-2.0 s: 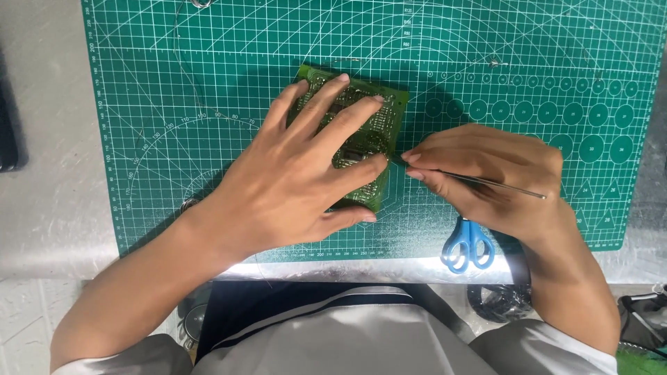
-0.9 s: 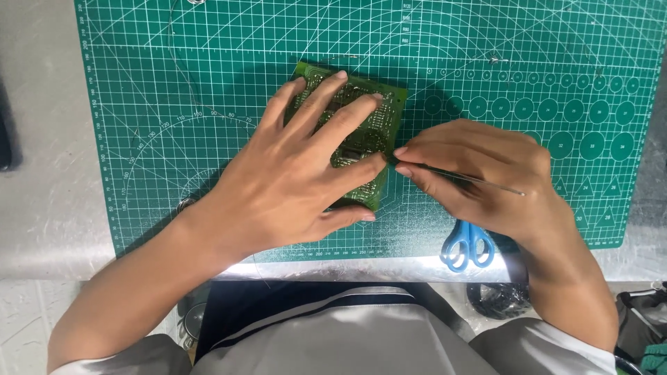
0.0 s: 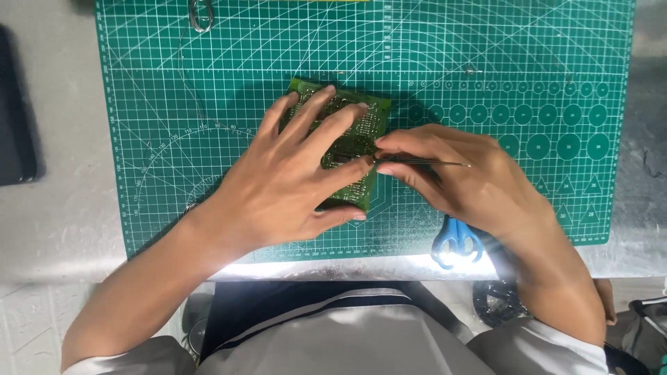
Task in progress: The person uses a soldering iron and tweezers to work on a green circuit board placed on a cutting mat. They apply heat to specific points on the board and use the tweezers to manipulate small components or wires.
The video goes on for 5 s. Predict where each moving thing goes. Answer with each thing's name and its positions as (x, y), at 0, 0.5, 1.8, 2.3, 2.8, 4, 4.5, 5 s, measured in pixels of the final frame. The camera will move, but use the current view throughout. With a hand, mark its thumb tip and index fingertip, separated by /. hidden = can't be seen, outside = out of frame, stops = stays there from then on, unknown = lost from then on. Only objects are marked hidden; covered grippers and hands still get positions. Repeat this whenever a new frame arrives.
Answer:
small green circuit board: (331, 144) (333, 145) (332, 144) (334, 145) (331, 145) (326, 143) (318, 138) (316, 138)
metal tweezers: (422, 161) (424, 158) (417, 168) (496, 127) (399, 168) (416, 152) (396, 162) (392, 161)
left hand: (360, 218)/(362, 168) (361, 217)/(365, 167) (362, 216)/(366, 166) (365, 186)/(354, 156) (357, 165)/(362, 158) (362, 172)/(353, 175) (354, 172)/(345, 175) (353, 173)/(350, 172)
right hand: (384, 179)/(386, 140) (389, 180)/(387, 137) (386, 178)/(377, 158) (444, 140)/(434, 153) (385, 172)/(382, 154) (395, 168)/(379, 161) (379, 178)/(355, 169) (376, 179)/(355, 169)

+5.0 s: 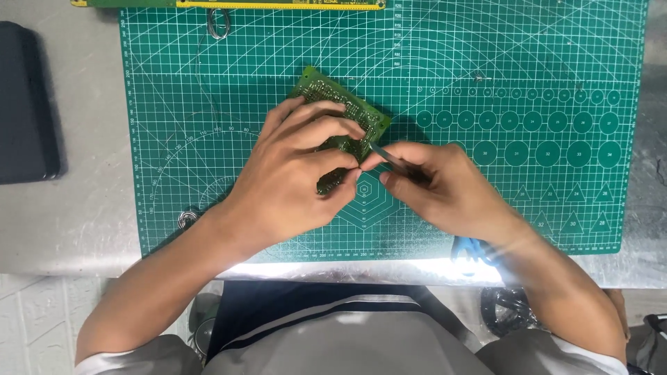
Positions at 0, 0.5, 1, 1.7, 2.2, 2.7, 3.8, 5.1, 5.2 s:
metal tweezers: (398, 164) (401, 162) (399, 162) (401, 157) (400, 159) (438, 153) (404, 164) (430, 167) (430, 167)
left hand: (360, 174)/(357, 173) (360, 177)/(355, 176) (362, 176)/(357, 177) (362, 173)/(356, 171) (361, 176)/(356, 174) (357, 177)/(351, 173) (360, 177)/(346, 179) (342, 183)/(343, 182) (341, 187)/(342, 181)
right hand: (383, 181)/(362, 170) (387, 178)/(366, 172) (386, 178)/(363, 172) (386, 171)/(361, 169) (386, 174)/(359, 168) (409, 169)/(399, 165) (373, 175)/(369, 169) (387, 174)/(390, 163) (387, 174)/(392, 162)

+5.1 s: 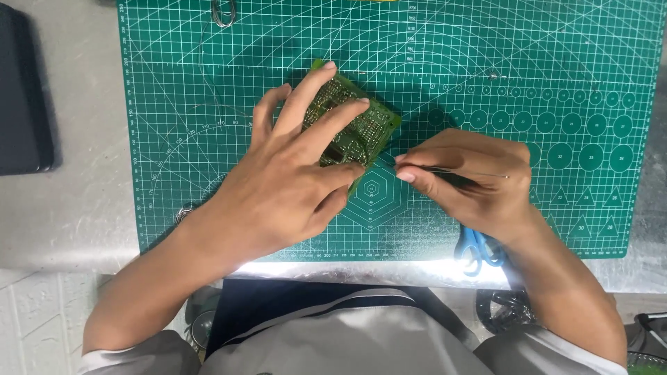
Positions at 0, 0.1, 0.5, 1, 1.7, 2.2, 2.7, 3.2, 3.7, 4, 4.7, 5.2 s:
small green circuit board: (331, 130) (331, 130) (332, 127) (343, 115) (348, 112) (348, 112) (348, 112) (348, 111) (350, 110) (355, 108) (362, 104) (371, 103)
metal tweezers: (446, 170) (445, 170) (435, 186) (424, 194) (373, 172) (423, 191) (418, 192) (418, 189) (416, 190) (378, 176) (421, 183) (429, 170)
left hand: (353, 184)/(354, 183) (351, 188)/(353, 182) (350, 211)/(353, 163) (330, 183)/(350, 164) (335, 183)/(343, 180) (333, 185)/(349, 178) (333, 184)/(348, 177) (329, 183)/(347, 178) (331, 180)/(347, 140) (329, 172)/(342, 153) (336, 173)/(335, 179) (333, 165)/(341, 164)
right hand: (400, 175)/(403, 164) (400, 176)/(405, 163) (400, 201)/(396, 178) (388, 192)/(387, 180) (384, 192)/(381, 189) (386, 188)/(385, 181) (383, 189)/(379, 182) (383, 187)/(381, 178) (383, 187)/(379, 182) (378, 195)/(378, 188) (386, 184)/(385, 173) (388, 175)/(389, 160)

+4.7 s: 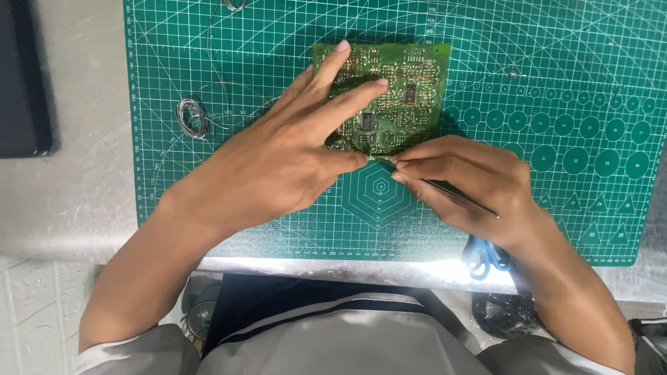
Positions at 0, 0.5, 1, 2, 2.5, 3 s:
small green circuit board: (379, 100) (388, 99) (392, 96) (396, 91) (419, 91) (452, 93)
metal tweezers: (438, 185) (446, 172) (445, 168) (454, 166) (479, 168) (511, 168)
left hand: (349, 171)/(347, 177) (345, 163)/(354, 161) (361, 165)/(353, 160) (367, 158)/(359, 153) (378, 152)/(379, 155) (391, 148)/(445, 159)
right hand: (400, 185)/(400, 173) (403, 175)/(405, 160) (404, 168)/(405, 156) (410, 169)/(415, 155) (432, 168)/(434, 160) (472, 171)/(465, 159)

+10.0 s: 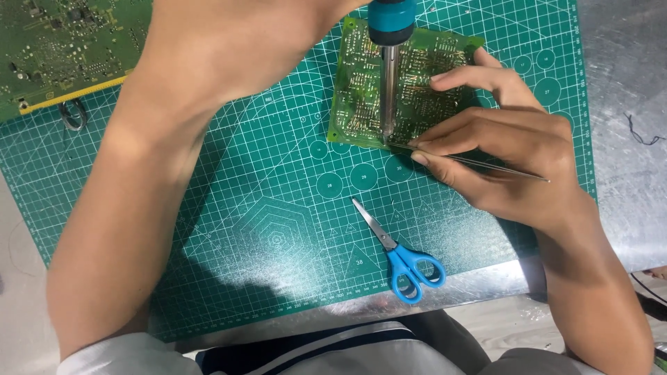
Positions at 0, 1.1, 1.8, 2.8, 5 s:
metal tweezers: (469, 161) (468, 162) (466, 164) (463, 166) (467, 179)
teal-handled soldering iron: (391, 44) (388, 43) (390, 43) (401, 34) hidden
left hand: (301, 31)/(270, 45) (307, 37)/(280, 52) stops
right hand: (419, 165)/(427, 158) (419, 163)/(427, 160) (421, 165)/(421, 162) (419, 166)/(418, 162) (420, 180)/(423, 176)

